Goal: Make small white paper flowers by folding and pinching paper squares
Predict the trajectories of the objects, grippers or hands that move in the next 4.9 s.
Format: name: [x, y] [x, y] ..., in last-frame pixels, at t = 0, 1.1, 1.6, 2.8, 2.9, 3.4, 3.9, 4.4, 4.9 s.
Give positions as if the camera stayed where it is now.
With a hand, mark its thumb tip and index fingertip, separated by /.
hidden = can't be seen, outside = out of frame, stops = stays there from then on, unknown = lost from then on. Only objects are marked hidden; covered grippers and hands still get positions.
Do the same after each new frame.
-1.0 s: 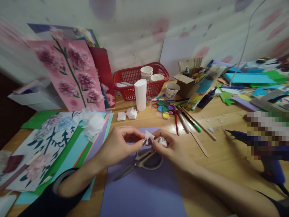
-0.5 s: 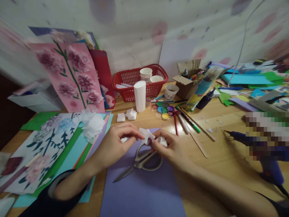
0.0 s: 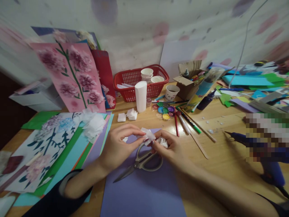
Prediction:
left hand: [144, 136]/[146, 135] [135, 128]/[142, 127] [140, 129]/[142, 127] [141, 138]/[150, 136] [141, 138]/[151, 137] [145, 140]/[151, 137] [145, 136]/[152, 140] [144, 138]/[153, 140] [140, 130]/[141, 127]

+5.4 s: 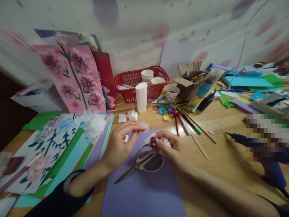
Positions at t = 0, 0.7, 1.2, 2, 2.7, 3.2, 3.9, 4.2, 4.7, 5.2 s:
white tissue paper square: [147, 133] [149, 133] [149, 133] [149, 133] [147, 133] [148, 136] [151, 140] [152, 141] [149, 137] [147, 135]
bunch of white paper squares: [166, 143] [165, 142] [165, 142] [165, 141] [164, 142] [164, 142] [167, 150] [167, 150] [165, 149] [164, 147]
left hand: [136, 131]/[144, 132] [145, 140]/[152, 136] [146, 140]/[153, 136] [148, 140]/[149, 134] [140, 134]/[145, 131] [145, 134]/[148, 136] [147, 139]/[145, 135] [141, 137]/[148, 140] [135, 131]/[144, 131] [142, 132]/[145, 132]
right hand: [152, 138]/[151, 143] [151, 140]/[151, 143] [152, 139]/[152, 143] [152, 138]/[152, 142] [152, 138]/[152, 141] [151, 139]/[152, 143] [159, 144]/[158, 143] [161, 144]/[158, 143] [156, 138]/[156, 140] [155, 138]/[155, 140]

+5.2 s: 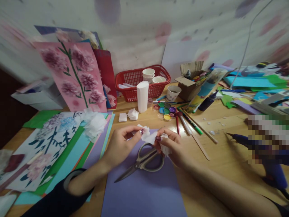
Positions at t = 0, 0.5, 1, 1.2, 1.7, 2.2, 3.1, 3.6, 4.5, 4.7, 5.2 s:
white tissue paper square: [148, 134] [150, 140] [96, 121] [96, 120] hidden hidden hidden hidden hidden hidden hidden
bunch of white paper squares: [165, 146] [164, 146] [163, 145] [163, 142] [159, 142] [160, 141] [155, 141] [153, 148] stops
left hand: [143, 132]/[146, 131] [152, 139]/[151, 130] [98, 116]/[97, 116] [93, 108]/[95, 105] [155, 146]/[152, 139] [152, 140]/[151, 138] [151, 139]/[153, 135] [153, 144]/[157, 140] [149, 137]/[154, 139] [146, 136]/[152, 138] [146, 136]/[151, 140]
right hand: [156, 137]/[156, 140] [155, 138]/[156, 140] [156, 132]/[151, 135] [158, 132]/[152, 131] [156, 132]/[149, 129] [165, 121]/[151, 128] [160, 124]/[148, 131] [161, 124]/[145, 134] [159, 129]/[148, 135] [156, 141]/[149, 135] [154, 141]/[146, 137]

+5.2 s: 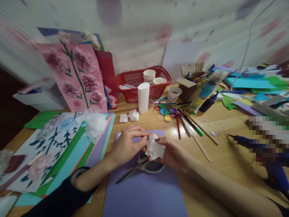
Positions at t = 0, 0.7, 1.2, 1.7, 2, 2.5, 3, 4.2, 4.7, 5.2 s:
bunch of white paper squares: [155, 148] [160, 151] [165, 142] stops
white tissue paper square: hidden [148, 132] [151, 140] [150, 138] [150, 138] [146, 133] [150, 133] stops
left hand: [147, 137]/[152, 141] [147, 131]/[150, 133] [147, 143]/[144, 144] [151, 143]/[144, 140] [150, 140]/[151, 136] [142, 128]/[143, 128] [143, 138]/[152, 136] [147, 136]/[152, 137] [148, 134]/[152, 135] [151, 139]/[153, 137]
right hand: [155, 142]/[147, 138] [153, 142]/[150, 135] [152, 141]/[154, 142] [153, 139]/[150, 142] [152, 138]/[150, 141] [152, 138]/[151, 140] [153, 138]/[151, 140] [151, 141]/[151, 141] [150, 141]/[151, 141] [153, 137]/[153, 142]

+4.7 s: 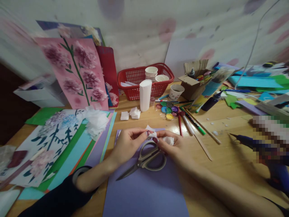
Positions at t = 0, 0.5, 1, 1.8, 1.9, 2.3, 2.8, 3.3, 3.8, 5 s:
bunch of white paper squares: [169, 140] [169, 140] [169, 140] [170, 140] [170, 140] [170, 140] [169, 140] [170, 140] [170, 139] [161, 145]
left hand: [149, 132]/[154, 134] [153, 137]/[155, 136] [142, 124]/[139, 121] [146, 137]/[156, 134] [147, 137]/[155, 134] [151, 136]/[154, 134] [146, 133]/[152, 132] [149, 132]/[150, 127] [147, 127]/[145, 125] [153, 139]/[154, 141]
right hand: [152, 139]/[152, 139] [154, 135]/[155, 140] [155, 136]/[157, 142] [155, 137]/[154, 138] [155, 137]/[155, 138] [156, 136]/[156, 139] [155, 136]/[156, 139] [155, 136]/[156, 140] [157, 134]/[157, 138] [162, 132]/[154, 131]

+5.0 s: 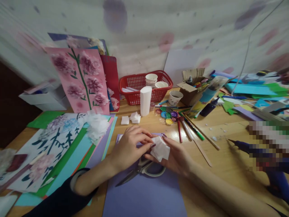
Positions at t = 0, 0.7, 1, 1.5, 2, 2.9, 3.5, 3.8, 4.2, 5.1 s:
bunch of white paper squares: [160, 149] [170, 143] [168, 147] [164, 154] [164, 155] [168, 149] stops
small folded white paper square: hidden [152, 137] [152, 140] [153, 149] [149, 151] [154, 142] stops
left hand: [153, 143]/[154, 146] [149, 135]/[142, 131] [151, 140]/[143, 137] [161, 145]/[150, 144] [157, 140]/[151, 142] [150, 143]/[156, 142] [150, 143]/[156, 143] [150, 143]/[155, 142] [150, 142]/[155, 141] [148, 142]/[153, 141]
right hand: [162, 137]/[154, 136] [157, 141]/[162, 146] [155, 144]/[159, 150] [153, 152]/[156, 159] [152, 151]/[153, 160] [157, 143]/[152, 149] [158, 143]/[155, 152] [156, 143]/[151, 149] stops

